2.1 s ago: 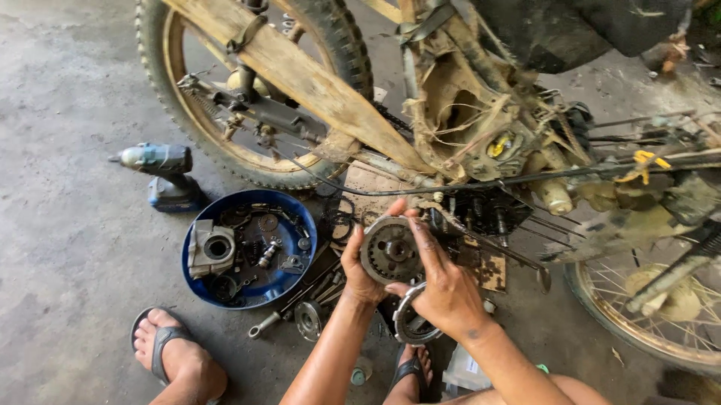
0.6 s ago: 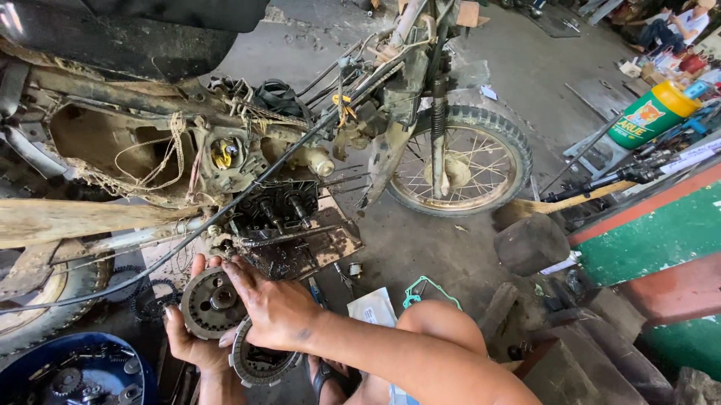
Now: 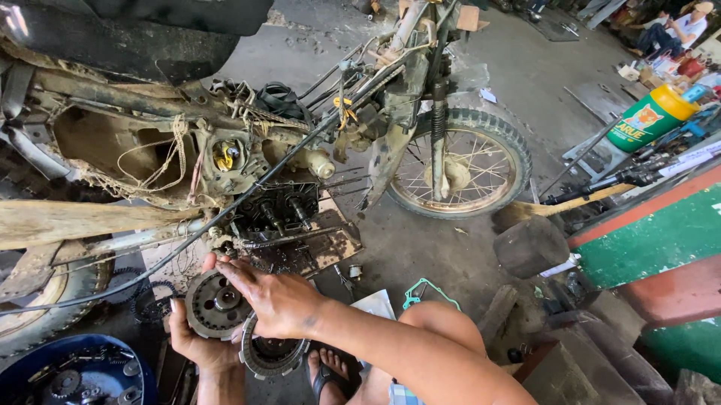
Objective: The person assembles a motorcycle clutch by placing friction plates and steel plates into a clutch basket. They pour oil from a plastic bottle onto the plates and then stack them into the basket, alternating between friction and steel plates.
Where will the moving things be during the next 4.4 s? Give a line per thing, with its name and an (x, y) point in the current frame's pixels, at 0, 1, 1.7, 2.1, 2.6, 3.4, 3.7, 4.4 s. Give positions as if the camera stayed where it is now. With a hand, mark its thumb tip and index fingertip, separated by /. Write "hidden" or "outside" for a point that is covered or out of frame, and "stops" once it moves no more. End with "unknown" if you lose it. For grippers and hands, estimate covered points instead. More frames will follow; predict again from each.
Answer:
round metal clutch hub: (221, 301) (220, 303) (214, 314) (219, 315) (220, 318) (234, 309) (225, 308) (226, 311)
bunch of ring-shaped clutch plates: (274, 344) (281, 337) (270, 351) (278, 352) (281, 333) (240, 286) (220, 312) (224, 282)
left hand: (173, 301)/(210, 259) (167, 297)/(214, 256) (134, 325)/(198, 264) (131, 331)/(202, 262) (136, 331)/(205, 267) (168, 315)/(219, 266) (165, 317)/(204, 268) (174, 319)/(203, 270)
right hand: (252, 325)/(217, 252) (267, 319)/(218, 259) (235, 346)/(205, 272) (239, 352)/(207, 271) (245, 324)/(233, 272) (239, 294)/(232, 281) (218, 354)/(210, 327) (231, 288)/(228, 275)

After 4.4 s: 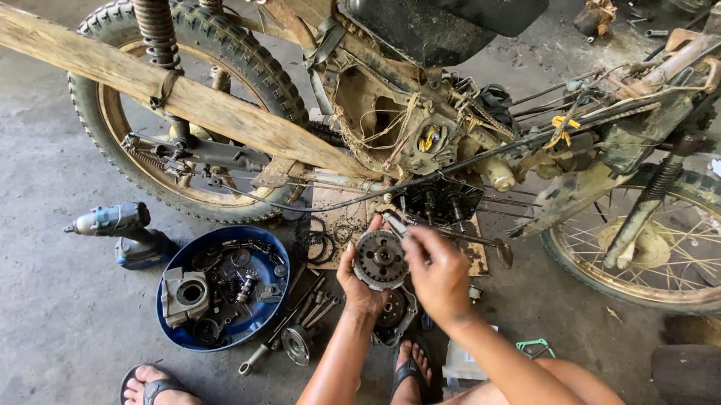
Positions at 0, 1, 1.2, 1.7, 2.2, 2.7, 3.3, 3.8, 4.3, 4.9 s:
round metal clutch hub: (382, 258) (398, 260) (394, 263) (378, 259) (376, 259) (377, 259) (381, 259) (382, 258) (383, 261) (399, 268)
bunch of ring-shaped clutch plates: (404, 234) (399, 257) (407, 242) (426, 313) (415, 308) (415, 306) (419, 307) (420, 303) (415, 285) (399, 267)
left hand: (349, 243)/(377, 217) (360, 243)/(396, 219) (356, 242)/(398, 222) (337, 242)/(379, 212) (335, 243)/(378, 210) (336, 241)/(379, 211) (338, 239)/(382, 211) (340, 239)/(383, 211) (341, 239)/(386, 216) (365, 245)/(403, 229)
right hand: (408, 241)/(409, 230) (418, 231)/(420, 226) (430, 222)/(426, 223) (385, 287)/(396, 227) (376, 305)/(384, 225) (380, 299)/(392, 225) (383, 299)/(392, 222) (384, 298)/(393, 221) (411, 235)/(414, 222) (397, 227)/(411, 220)

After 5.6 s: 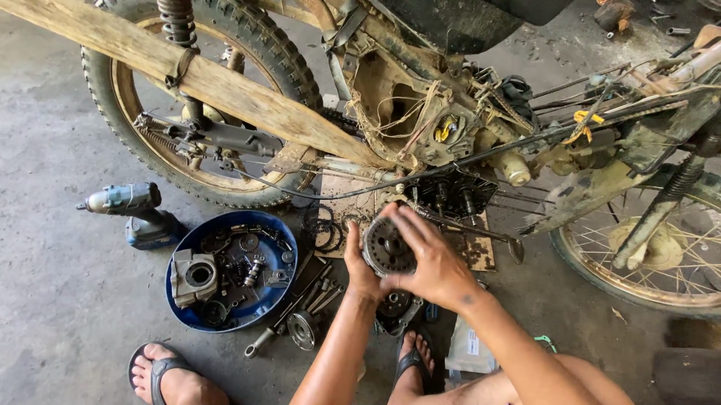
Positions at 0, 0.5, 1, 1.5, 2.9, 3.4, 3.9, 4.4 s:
round metal clutch hub: (390, 246) (332, 227) (325, 230) (335, 241) (372, 248) (370, 250) (376, 241) (383, 232)
bunch of ring-shaped clutch plates: (389, 246) (332, 229) (325, 232) (336, 243) (372, 251) (367, 251) (373, 244) (381, 233)
round metal clutch pressure plate: hidden hidden (384, 273) (378, 245) (374, 246) (377, 248) (383, 239) (391, 230)
left hand: (347, 222)/(391, 205) (291, 213)/(326, 188) (276, 218)/(321, 187) (293, 225)/(337, 195) (329, 230)/(370, 204) (323, 229)/(376, 204) (332, 227)/(371, 205) (378, 241)/(376, 198)
right hand: (384, 278)/(396, 207) (390, 284)/(391, 282) (390, 281)/(389, 267) (401, 245)/(403, 239) (394, 242)/(407, 254) (382, 282)/(384, 218) (379, 282)/(387, 213) (395, 266)/(391, 214)

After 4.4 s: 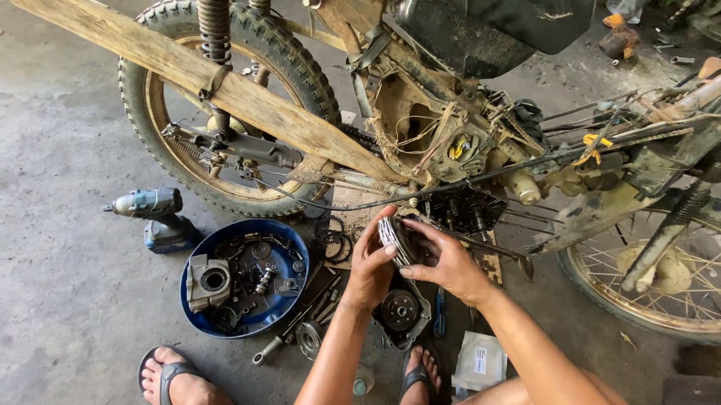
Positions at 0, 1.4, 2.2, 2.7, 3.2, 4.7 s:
round metal clutch hub: (394, 242) (390, 250) (391, 252) (381, 247) (393, 257) (332, 241)
bunch of ring-shaped clutch plates: (393, 243) (389, 259) (390, 258) (376, 253) (389, 259) (329, 247)
round metal clutch pressure plate: (402, 240) (390, 240) (390, 243) (385, 243) (400, 254) (336, 236)
left hand: (391, 250)/(389, 209) (339, 237)/(376, 212) (341, 235)/(372, 226) (330, 229)/(369, 214) (372, 223)/(395, 216) (291, 220)/(324, 205)
right hand: (405, 275)/(403, 225) (413, 271)/(408, 242) (411, 266)/(409, 240) (388, 281)/(406, 242) (392, 294)/(397, 229) (402, 327)/(395, 287)

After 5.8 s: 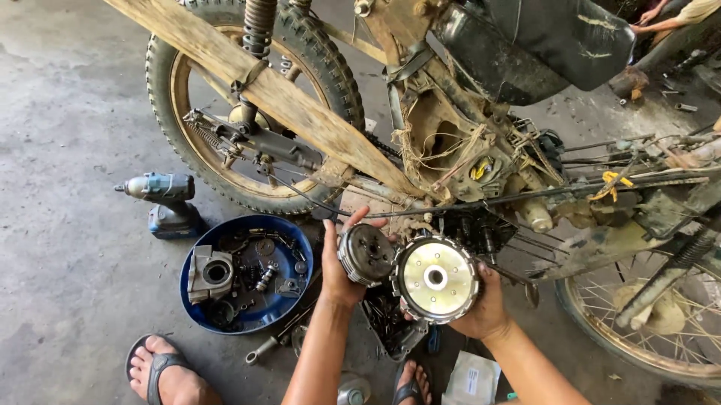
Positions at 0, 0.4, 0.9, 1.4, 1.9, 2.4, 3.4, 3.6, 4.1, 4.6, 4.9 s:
round metal clutch hub: (365, 255) (370, 257) (390, 270) (401, 274) (403, 276) stops
bunch of ring-shaped clutch plates: (360, 260) (365, 262) (386, 270) (399, 274) (401, 276) stops
round metal clutch pressure plate: (368, 251) (373, 254) (398, 269) (407, 274) hidden hidden hidden hidden hidden hidden hidden
left hand: (324, 221)/(366, 207) (331, 223)/(374, 210) (360, 234)/(402, 225) (378, 238)/(415, 231) (383, 240)/(419, 234) (384, 239)/(420, 234) (390, 239)/(421, 236) (389, 239)/(420, 236) (385, 239)/(419, 233) (395, 239)/(421, 231) (399, 246)/(420, 231)
right hand: (483, 262)/(420, 259) (486, 253)/(422, 254) (440, 266)/(434, 246) (427, 283)/(448, 239) (420, 290)/(446, 238) (424, 290)/(446, 237) (420, 288)/(443, 241) (418, 290)/(442, 242) (421, 293)/(441, 241) stops

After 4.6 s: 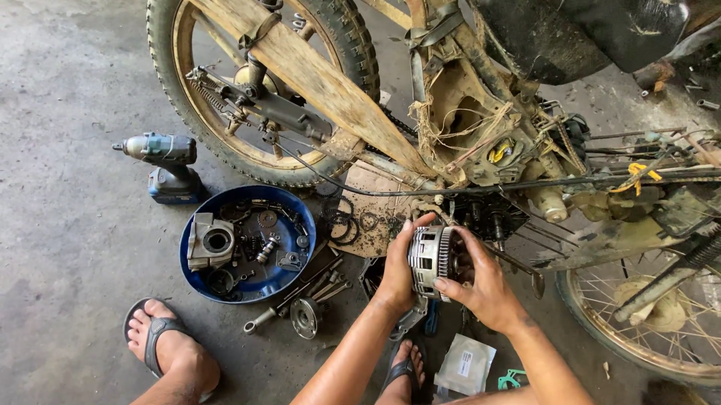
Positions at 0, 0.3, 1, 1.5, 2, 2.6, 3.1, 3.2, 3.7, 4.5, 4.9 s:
slotted clutch basket with gear ring: (437, 262) (436, 262) (429, 264) (428, 259) (431, 258) (430, 257) (428, 259) (429, 259) (428, 262) (426, 267) (424, 271)
left hand: (407, 223)/(435, 216) (412, 231)/(433, 216) (405, 233)/(427, 218) (404, 231)/(419, 210) (411, 239)/(419, 209) (413, 248)/(422, 208) (408, 250)/(423, 213) (410, 251)/(424, 214) (408, 252)/(423, 216) (393, 242)/(422, 210) (400, 250)/(430, 221)
right hand: (437, 283)/(453, 228) (433, 284)/(457, 228) (422, 285)/(448, 231) (433, 254)/(437, 238) (417, 275)/(444, 223) (411, 284)/(450, 215) (411, 288)/(445, 217) (412, 288)/(446, 217) (411, 292)/(447, 218) (414, 300)/(446, 228) (412, 307)/(443, 237)

